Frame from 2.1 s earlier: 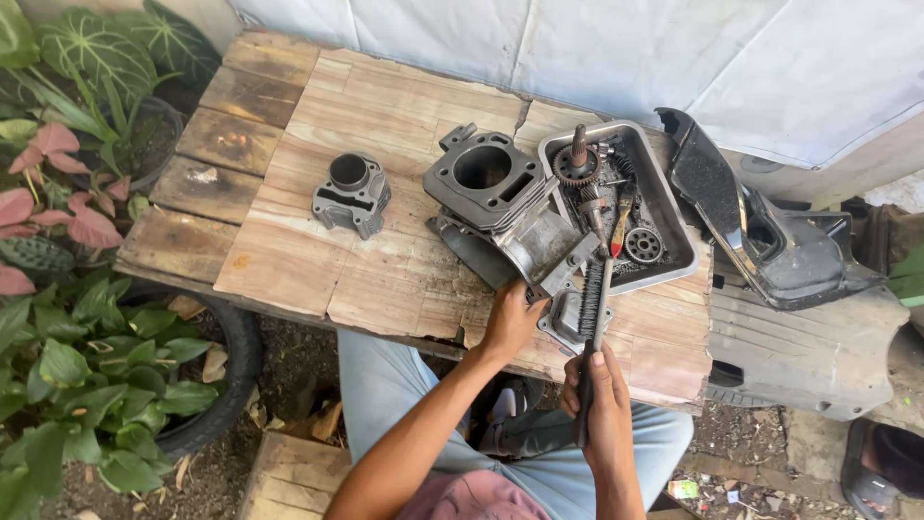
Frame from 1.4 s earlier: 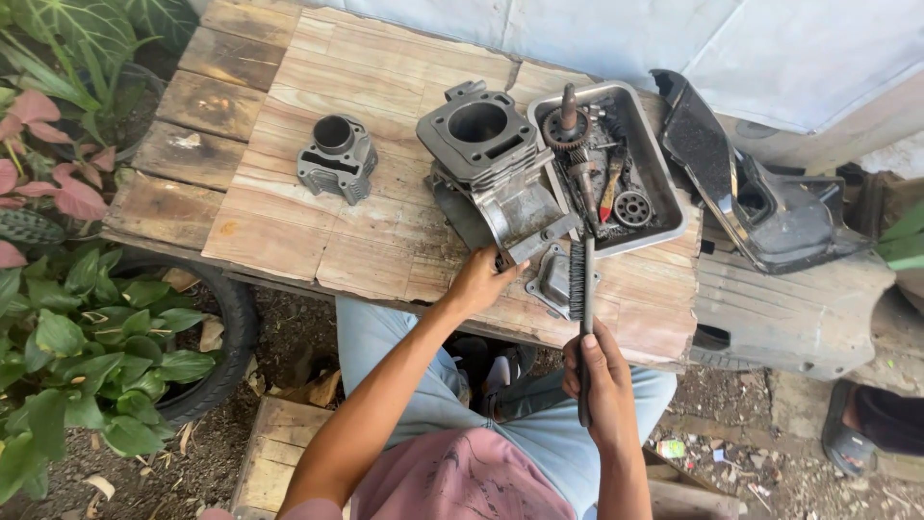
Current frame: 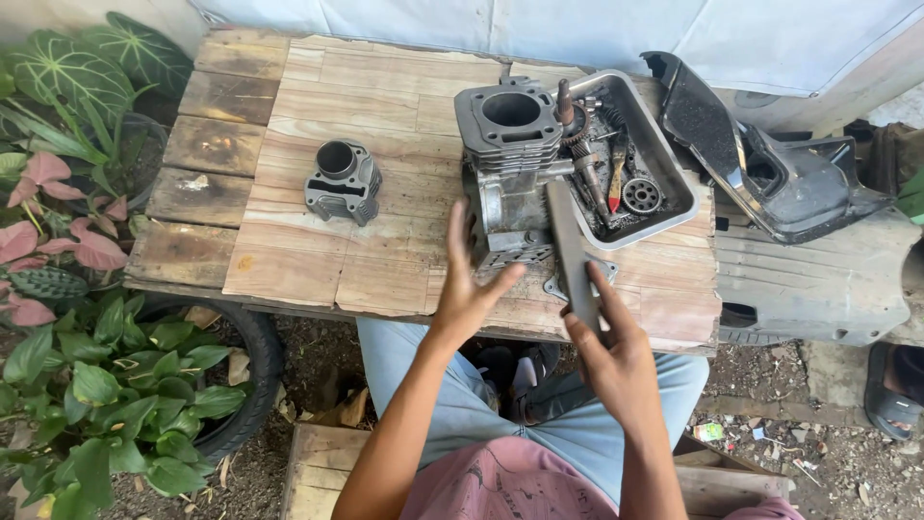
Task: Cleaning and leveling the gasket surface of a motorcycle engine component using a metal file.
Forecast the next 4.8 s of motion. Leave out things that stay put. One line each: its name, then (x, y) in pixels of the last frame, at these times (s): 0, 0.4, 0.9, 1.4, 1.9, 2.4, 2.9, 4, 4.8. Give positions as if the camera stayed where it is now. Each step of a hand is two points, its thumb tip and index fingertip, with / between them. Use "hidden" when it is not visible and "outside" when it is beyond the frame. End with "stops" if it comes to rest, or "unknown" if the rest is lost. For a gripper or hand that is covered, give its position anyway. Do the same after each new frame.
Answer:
flat-backed wire brush: (576, 269) (566, 261) (561, 271) (562, 278) (561, 264) (563, 264) (572, 265) (568, 264) (555, 303)
left hand: (521, 269)/(455, 201) (529, 257)/(503, 228) (524, 256)/(508, 228) (523, 254)/(507, 229) (524, 258)/(507, 227) (530, 258)/(506, 229) (517, 232)/(509, 234) stops
right hand: (569, 323)/(591, 262) (557, 314)/(581, 256) (539, 304)/(575, 260) (541, 319)/(576, 274) (546, 313)/(579, 263) (551, 314)/(579, 261) (557, 316)/(588, 263) (554, 307)/(585, 256) (540, 341)/(573, 292)

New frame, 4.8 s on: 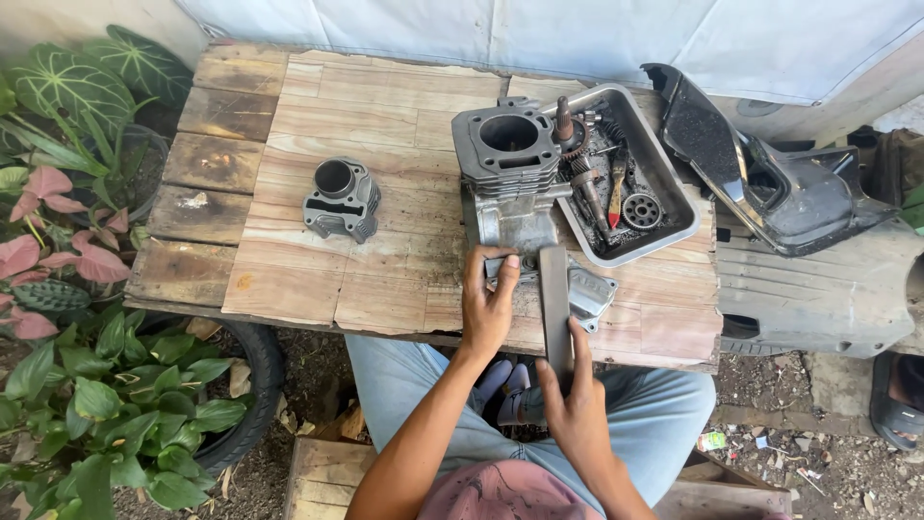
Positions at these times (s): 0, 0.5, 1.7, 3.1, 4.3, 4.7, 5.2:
flat-backed wire brush: (557, 329) (565, 316) (573, 315) (595, 321) (588, 293) (607, 341) (602, 320)
left hand: (515, 262)/(512, 258) (516, 264)/(513, 258) (520, 267)/(513, 259) (540, 268)/(523, 268) stops
right hand: (542, 368)/(576, 318) (559, 372)/(586, 310) (563, 367)/(593, 311) (596, 368)/(612, 315) (592, 338)/(604, 285) (612, 387)/(623, 335) (605, 365)/(618, 311)

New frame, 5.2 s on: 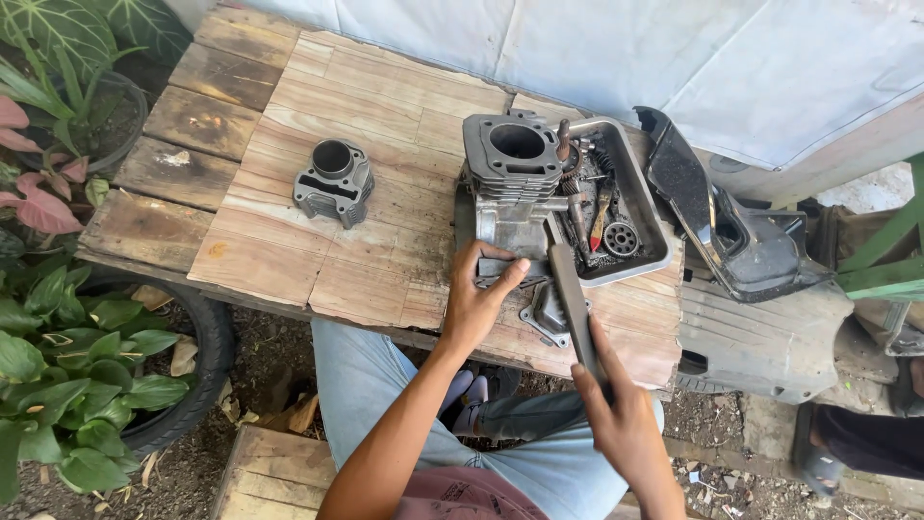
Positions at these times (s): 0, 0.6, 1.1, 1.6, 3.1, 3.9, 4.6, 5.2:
flat-backed wire brush: (580, 326) (570, 320) (568, 297) (561, 284) (569, 291) (556, 295) (577, 283) (560, 290)
left hand: (527, 270)/(509, 270) (528, 271)/(509, 269) (529, 274)/(511, 270) (525, 270)/(510, 267) (526, 271)/(512, 259) (530, 273)/(508, 263) (537, 304)/(510, 237) (556, 153)/(553, 144)
right hand: (581, 369)/(596, 320) (564, 370)/(584, 313) (566, 343)/(587, 288) (557, 332)/(580, 278) (562, 340)/(587, 287) (546, 345)/(574, 288) (559, 330)/(593, 278) (551, 343)/(575, 289)

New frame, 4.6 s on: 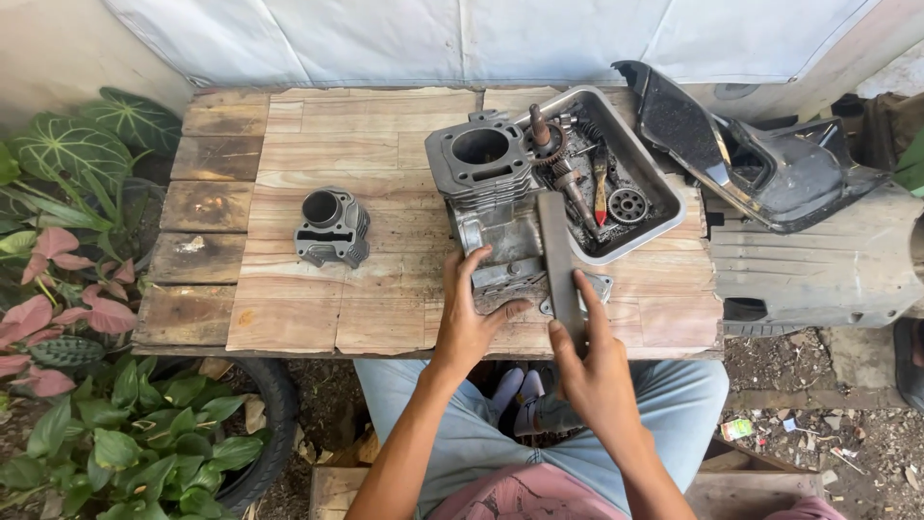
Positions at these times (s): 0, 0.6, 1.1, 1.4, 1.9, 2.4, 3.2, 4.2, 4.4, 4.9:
flat-backed wire brush: (563, 279) (549, 290) (541, 291) (540, 289) (543, 291) (544, 282) (568, 277) (568, 274) (555, 284) (612, 255)
left hand: (531, 306)/(489, 248) (509, 159)/(506, 151) (498, 172)/(500, 162) (495, 170)/(505, 165) (497, 171)/(504, 167) (497, 173)/(504, 167) (495, 174)/(502, 168) (494, 173)/(501, 167) (494, 170)/(500, 167) (505, 167)/(511, 158)
right hand: (554, 329)/(579, 271) (550, 344)/(565, 285) (542, 345)/(556, 286) (545, 333)/(557, 279) (549, 340)/(564, 285) (543, 328)/(561, 274) (575, 322)/(580, 275) (577, 317)/(582, 270) (567, 330)/(570, 278) (616, 256)/(609, 237)

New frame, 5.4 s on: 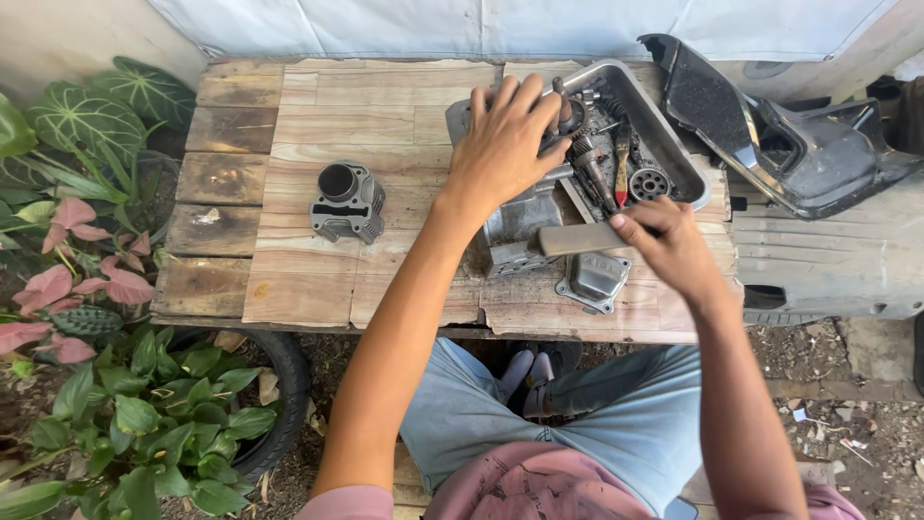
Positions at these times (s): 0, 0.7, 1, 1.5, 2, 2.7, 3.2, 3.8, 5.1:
flat-backed wire brush: (618, 234) (615, 220) (631, 228) (616, 229) (641, 220) (622, 231) (642, 226) (609, 232) (590, 234)
left hand: (567, 143)/(553, 117) (565, 157)/(570, 122) (563, 161)/(563, 116) (557, 158)/(560, 105) (551, 159)/(553, 103) (557, 165)/(553, 121) (556, 164)/(552, 123) (558, 167)/(555, 123) (562, 174)/(554, 142)
right hand: (613, 223)/(610, 233) (615, 210)/(629, 205) (629, 219)/(640, 213) (620, 221)/(640, 211) (640, 212)/(651, 203) (617, 222)/(623, 213) (632, 216)/(641, 214) (602, 222)/(609, 220) (594, 217)/(604, 211)

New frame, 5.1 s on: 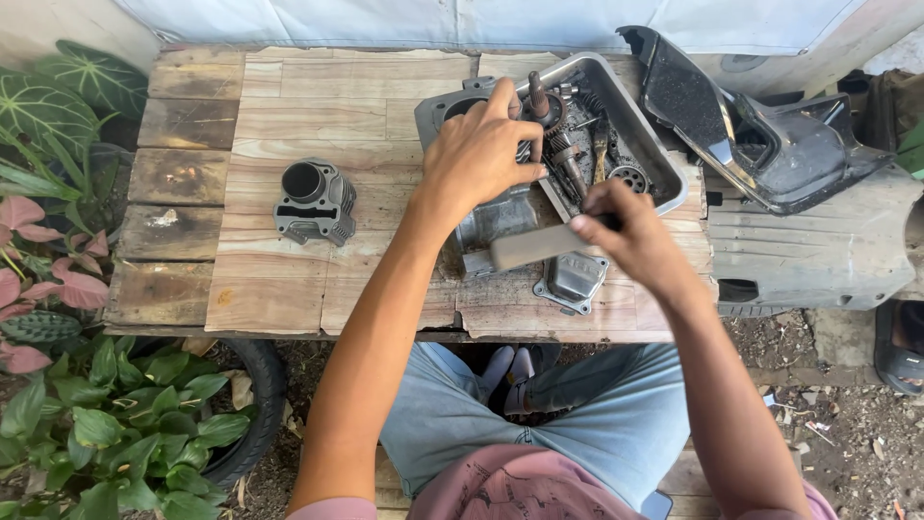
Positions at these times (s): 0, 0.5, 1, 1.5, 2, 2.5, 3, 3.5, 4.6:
flat-backed wire brush: (570, 238) (562, 237) (570, 235) (599, 229) (628, 227) (628, 224) (604, 226) (587, 228) (565, 232)
left hand: (541, 176)/(533, 142) (542, 171)/(534, 142) (542, 172)/(534, 136) (542, 172)/(535, 136) (540, 172)/(534, 135) (539, 172)/(533, 134) (541, 174)/(535, 137) (543, 162)/(523, 164) (545, 164)/(520, 163)
right hand: (574, 221)/(584, 214) (566, 227)/(577, 209) (570, 221)/(580, 210) (598, 218)/(605, 209) (621, 218)/(630, 212) (621, 216)/(630, 209) (601, 216)/(607, 211) (587, 221)/(599, 201) (573, 224)/(587, 187)

